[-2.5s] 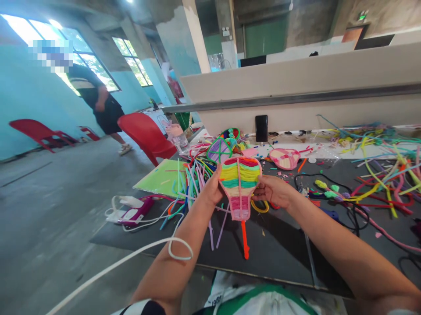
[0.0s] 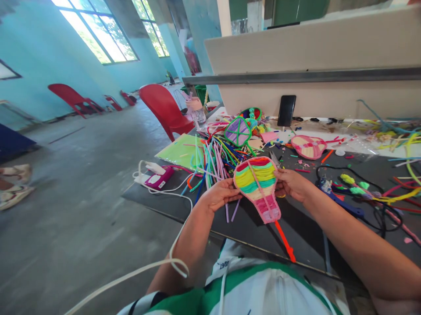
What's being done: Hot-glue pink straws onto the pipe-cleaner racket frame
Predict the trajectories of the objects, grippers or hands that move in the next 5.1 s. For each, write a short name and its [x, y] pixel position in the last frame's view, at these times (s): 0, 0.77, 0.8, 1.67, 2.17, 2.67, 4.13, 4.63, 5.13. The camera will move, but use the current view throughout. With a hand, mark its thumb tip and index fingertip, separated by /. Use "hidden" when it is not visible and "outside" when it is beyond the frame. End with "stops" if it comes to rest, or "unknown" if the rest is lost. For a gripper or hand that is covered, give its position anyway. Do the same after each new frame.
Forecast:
multicolored pipe-cleaner racket with orange handle: [259, 186] [269, 178] [271, 176] [272, 196] [267, 192] [282, 201] stops
left hand: [243, 192]/[244, 183] [240, 191]/[241, 188] [242, 193]/[244, 189] [254, 172]/[255, 170] [250, 175]/[251, 174] [222, 172]/[219, 175] [220, 170]/[217, 169] [219, 167]/[215, 164] [213, 158]/[211, 159]
right hand: [271, 174]/[268, 176] [283, 165]/[277, 166] [284, 164]/[278, 165] [267, 192]/[268, 193] [272, 191]/[271, 198] [280, 177]/[277, 182] [280, 177]/[281, 185] unknown

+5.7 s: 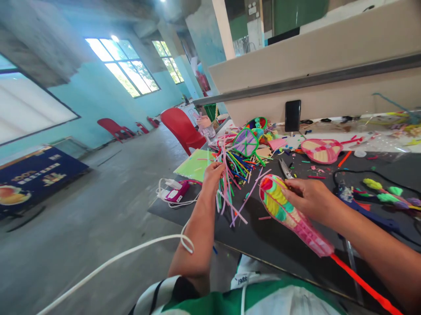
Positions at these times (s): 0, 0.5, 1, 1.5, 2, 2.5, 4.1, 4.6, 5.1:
multicolored pipe-cleaner racket with orange handle: [288, 213] [287, 214] [287, 214] [279, 209] [276, 212] [270, 212] [265, 243] [260, 252] [263, 254]
pink pipe-cleaner straw: [223, 160] [214, 142] [222, 117] [259, 174] [271, 191] [244, 171] [237, 212] [211, 222] [216, 226]
left hand: [225, 163]/[224, 167] [221, 147]/[221, 147] [217, 134]/[219, 131] [242, 170]/[250, 166] [255, 192]/[265, 185] [246, 181]/[249, 174] [244, 227]/[245, 223] [225, 230]/[238, 228] [232, 234]/[238, 228]
right hand: [282, 191]/[284, 198] [282, 192]/[284, 200] [282, 195]/[289, 203] [279, 197]/[279, 203] [278, 203]/[275, 206] [279, 198]/[272, 199] [280, 234]/[269, 224] [318, 196]/[309, 193] [294, 190]/[296, 173]

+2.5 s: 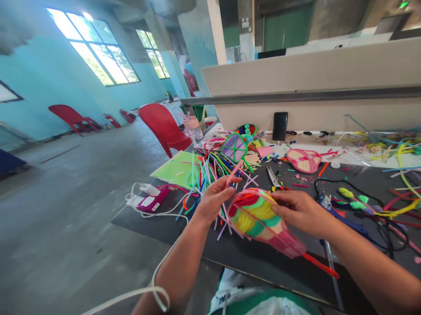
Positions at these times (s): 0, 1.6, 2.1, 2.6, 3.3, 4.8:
multicolored pipe-cleaner racket with orange handle: [262, 221] [258, 257] [253, 268] [255, 269] [294, 281] [263, 252]
pink pipe-cleaner straw: [236, 178] [229, 223] [199, 237] [204, 240] [256, 271] [212, 207]
scissors with red and yellow handles: [276, 185] [276, 185] [276, 188] [279, 188] [313, 252] [278, 199]
left hand: [237, 189]/[240, 181] [236, 239]/[235, 235] [215, 245]/[228, 241] [222, 249]/[227, 240] [267, 265]/[274, 250] [234, 221]/[233, 218]
right hand: [271, 207]/[263, 208] [275, 247]/[263, 235] [304, 204]/[295, 200] [281, 197]/[282, 181] [353, 279]/[313, 239] [285, 211]/[279, 190]

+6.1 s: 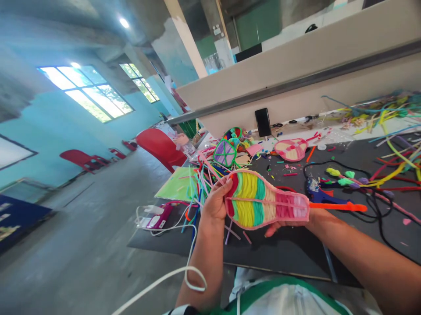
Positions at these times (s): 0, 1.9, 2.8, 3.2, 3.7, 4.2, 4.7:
multicolored pipe-cleaner racket with orange handle: [262, 203] [257, 220] [249, 215] [257, 208] [253, 217] [256, 228] [254, 226]
pink pipe-cleaner straw: [217, 174] [201, 218] [207, 190] [230, 178] [207, 185] [248, 196] [253, 208]
left hand: [233, 181]/[235, 178] [219, 217]/[221, 233] [227, 190]/[229, 192] [234, 188]/[239, 188] [217, 187]/[215, 172] [246, 200]/[257, 186] [248, 204]/[251, 206]
right hand: [271, 194]/[250, 189] [272, 214]/[257, 179] [266, 216]/[252, 189] [265, 192]/[255, 190] [257, 209]/[248, 200] [251, 217]/[243, 210] [249, 222]/[245, 216]

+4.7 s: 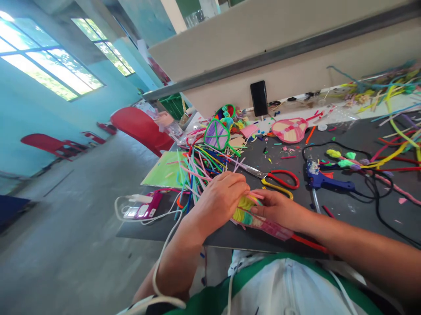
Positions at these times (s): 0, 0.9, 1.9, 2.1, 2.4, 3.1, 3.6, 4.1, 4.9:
multicolored pipe-cleaner racket with orange handle: [253, 215] [250, 221] [252, 221] [252, 222] [251, 225] [248, 227] [248, 230] stops
pink pipe-cleaner straw: [251, 196] [256, 212] [257, 216] [256, 216] [256, 219] [251, 221] [249, 227] [251, 226] [253, 224]
left hand: [246, 192]/[249, 194] [238, 203]/[249, 201] [243, 212]/[250, 209] [243, 212]/[250, 207] [246, 215]/[251, 212] [241, 212]/[248, 211] [242, 223]/[245, 224] [243, 224]/[246, 225] [246, 223]/[252, 223]
right hand: [248, 212]/[242, 204] [266, 224]/[279, 233] [266, 226]/[266, 230] [266, 226]/[266, 229] [266, 227]/[268, 228] [262, 232]/[265, 236] [263, 238]/[266, 241] [261, 244]/[265, 242] [258, 238]/[262, 236]

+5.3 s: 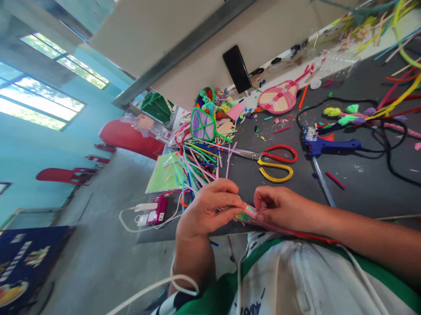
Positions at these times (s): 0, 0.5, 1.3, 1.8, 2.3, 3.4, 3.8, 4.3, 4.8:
multicolored pipe-cleaner racket with orange handle: [247, 215] [243, 214] [246, 212] [244, 212] [248, 209] [253, 210] [254, 207] [258, 204] [258, 204]
pink pipe-cleaner straw: [249, 208] [249, 196] [255, 189] [253, 188] [252, 182] [253, 181] [251, 176] [250, 172] [250, 171]
left hand: [242, 208]/[246, 208] [243, 191]/[247, 192] [247, 183]/[250, 185] [248, 182]/[250, 185] [243, 175]/[247, 177] [243, 177]/[243, 177] [240, 177]/[240, 176] stops
right hand: [259, 217]/[260, 214] [259, 204]/[259, 206] [266, 198]/[264, 198] [262, 201]/[262, 205] [265, 197]/[270, 203] [270, 197]/[274, 204] [274, 194]/[278, 201] [275, 192]/[281, 198] [274, 191]/[280, 196]

